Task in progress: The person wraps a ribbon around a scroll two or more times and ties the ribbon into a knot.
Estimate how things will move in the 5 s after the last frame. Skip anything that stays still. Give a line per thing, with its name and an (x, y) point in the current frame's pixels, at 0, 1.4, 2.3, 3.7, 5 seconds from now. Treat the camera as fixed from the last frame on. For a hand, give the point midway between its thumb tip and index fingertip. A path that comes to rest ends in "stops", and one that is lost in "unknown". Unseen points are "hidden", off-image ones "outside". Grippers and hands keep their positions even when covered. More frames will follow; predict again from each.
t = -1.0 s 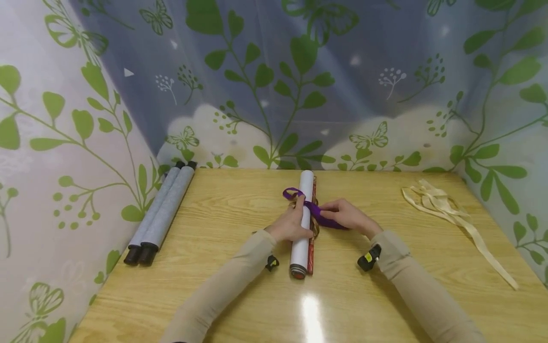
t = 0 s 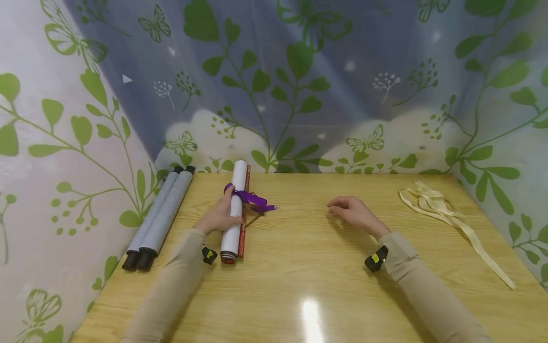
white scroll tied with purple ribbon: (235, 211) (191, 211) stops
cream ribbon: (442, 212) (442, 212) (442, 212) (447, 214) (366, 220)
left hand: (240, 200) (200, 201) (217, 189) (278, 200) (325, 200)
right hand: (327, 204) (333, 206) (352, 199) (401, 209) (327, 201)

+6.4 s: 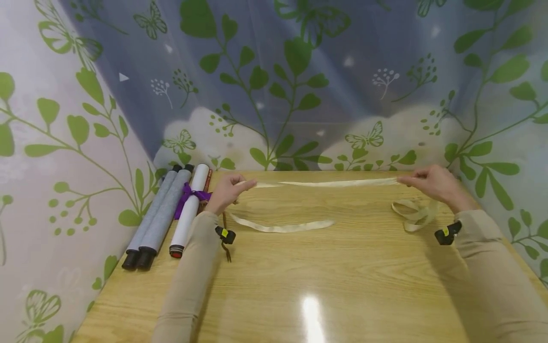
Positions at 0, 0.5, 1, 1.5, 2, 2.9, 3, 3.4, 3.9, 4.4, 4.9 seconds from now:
cream ribbon: (330, 184) (325, 199) (321, 207) (323, 206) (325, 211) (325, 211) (326, 211) (324, 216) stops
left hand: (250, 186) (239, 198) (238, 198) (265, 219) (247, 218) (248, 211) (251, 210) (246, 213) (244, 213) stops
right hand: (397, 184) (406, 201) (397, 201) (383, 210) (403, 212) (416, 198) (403, 201) (397, 218) (395, 221) (394, 218) (394, 205)

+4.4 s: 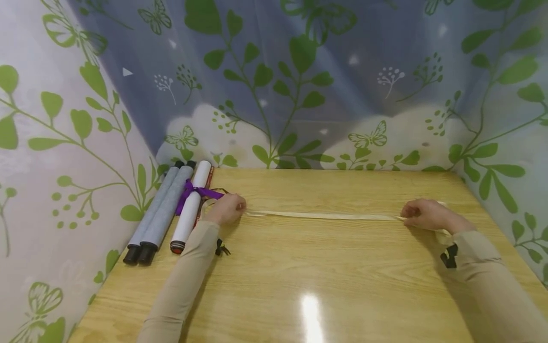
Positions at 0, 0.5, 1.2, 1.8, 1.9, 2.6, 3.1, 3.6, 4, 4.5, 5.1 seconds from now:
blue-gray double scroll with black ends: (159, 210) (159, 210) (159, 210) (159, 210) (159, 210) (159, 210) (165, 203) (163, 206) (164, 206) (164, 205) (174, 192)
left hand: (246, 209) (245, 207) (253, 210) (246, 205) (242, 202) (213, 195) (185, 199) (173, 208) (169, 208) (168, 206) (176, 195)
right hand: (396, 219) (396, 206) (366, 214) (364, 214) (363, 214) (355, 202) (359, 197) (355, 195) (357, 195) (357, 193) (350, 198)

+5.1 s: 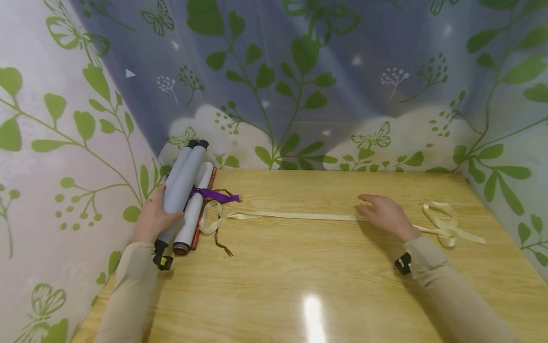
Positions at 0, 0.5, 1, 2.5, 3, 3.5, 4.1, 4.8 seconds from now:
blue-gray double scroll with black ends: (176, 193) (209, 189) (233, 182) (312, 198) (322, 213) (327, 219) stops
left hand: (179, 196) (209, 191) (234, 187) (307, 199) (313, 204) (323, 211) stops
right hand: (353, 200) (345, 202) (329, 207) (313, 185) (324, 196) (329, 206) (331, 205) (336, 206)

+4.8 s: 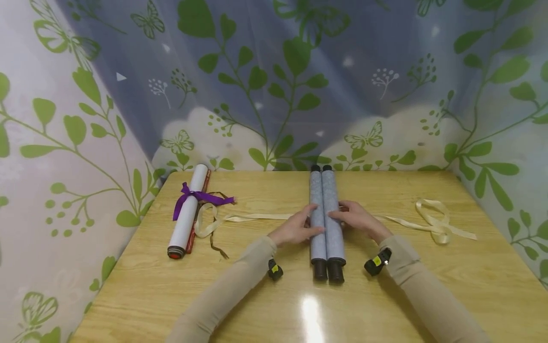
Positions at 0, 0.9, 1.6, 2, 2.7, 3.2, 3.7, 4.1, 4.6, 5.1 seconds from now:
cream ribbon: (278, 216) (304, 217) (304, 213) (304, 216) (304, 214) (304, 211) (304, 214) (304, 207) (347, 207) (325, 184)
left hand: (318, 214) (253, 214) (262, 185) (270, 201) (292, 211) (293, 209) (279, 212) (280, 191) (310, 176) (320, 170)
right hand: (330, 206) (368, 216) (372, 202) (363, 205) (340, 210) (339, 205) (360, 213) (363, 195) (344, 178) (312, 180)

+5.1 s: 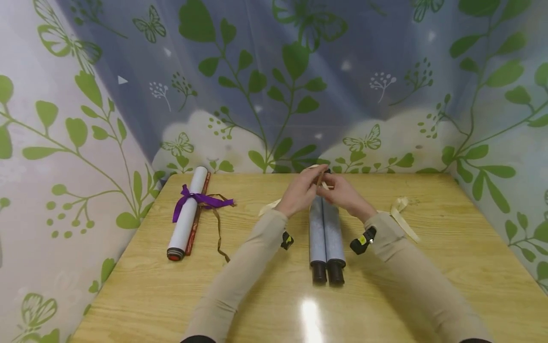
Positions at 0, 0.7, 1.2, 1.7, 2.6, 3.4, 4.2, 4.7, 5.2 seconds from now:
cream ribbon: (324, 186) (327, 182) (326, 190) (326, 190) (322, 192) (315, 197) (315, 197) (319, 196) (325, 194)
left hand: (319, 173) (322, 179) (316, 178) (314, 198) (297, 196) (264, 197) (277, 199) (299, 198) (317, 192)
right hand: (310, 182) (324, 177) (330, 177) (334, 171) (336, 170) (337, 173) (335, 172) (337, 173) (331, 174)

